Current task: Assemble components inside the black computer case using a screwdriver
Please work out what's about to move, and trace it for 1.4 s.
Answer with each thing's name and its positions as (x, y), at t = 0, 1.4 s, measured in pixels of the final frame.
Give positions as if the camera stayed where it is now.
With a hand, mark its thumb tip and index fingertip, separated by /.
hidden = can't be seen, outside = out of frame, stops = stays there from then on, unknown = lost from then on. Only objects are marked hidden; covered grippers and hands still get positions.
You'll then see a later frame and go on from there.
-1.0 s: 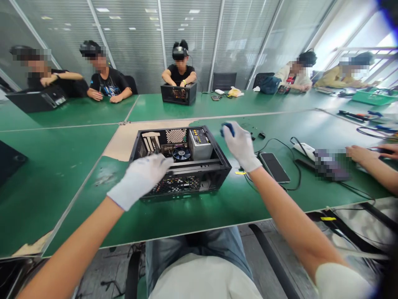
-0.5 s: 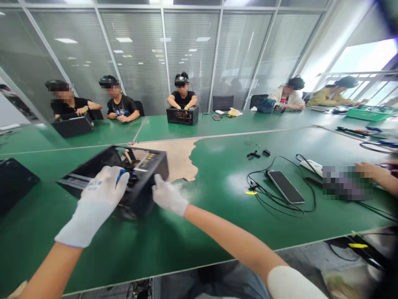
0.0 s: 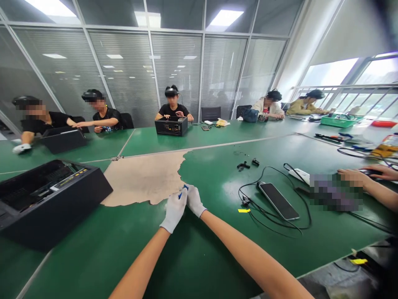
black computer case with perforated front: (171, 126) (166, 170)
left hand: (184, 189)/(185, 201) (195, 199)/(198, 209)
right hand: (179, 186)/(182, 192) (162, 182)/(165, 168)

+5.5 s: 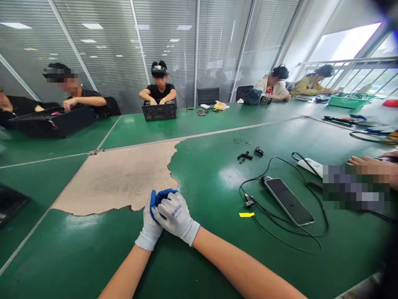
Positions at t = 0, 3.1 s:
left hand: (159, 197)/(167, 191) (171, 195)/(179, 205)
right hand: (152, 209)/(162, 215) (165, 163)/(167, 157)

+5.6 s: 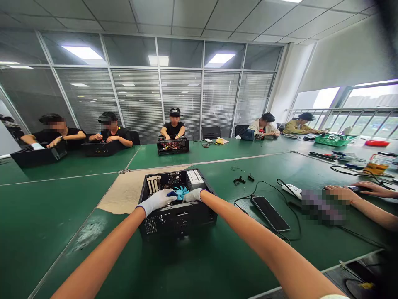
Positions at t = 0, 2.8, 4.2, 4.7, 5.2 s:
black computer case with blue fan: (177, 202) (84, 197) hidden hidden hidden
black computer case with red card: (173, 146) (173, 146) (151, 196) (164, 202) (174, 207)
left hand: (177, 197)/(175, 197) (180, 206)/(181, 206) (224, 266)/(220, 265) (203, 212)/(205, 207) (175, 187)/(175, 183)
right hand: (178, 203)/(176, 202) (183, 199)/(187, 206) (187, 203)/(175, 188) unknown

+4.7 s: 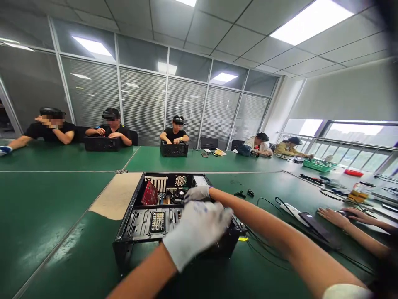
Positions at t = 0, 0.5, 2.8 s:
black computer case with red card: (177, 212) (186, 219) outside
left hand: (222, 229)/(221, 223) (182, 197)/(181, 193) (181, 210)/(181, 207)

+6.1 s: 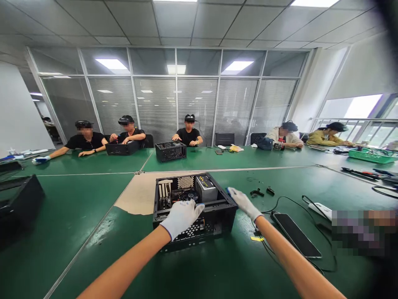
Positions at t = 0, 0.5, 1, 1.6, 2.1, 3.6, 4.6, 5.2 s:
black computer case with grey power supply: (193, 208) (152, 200) (113, 193) (113, 193) hidden hidden hidden hidden

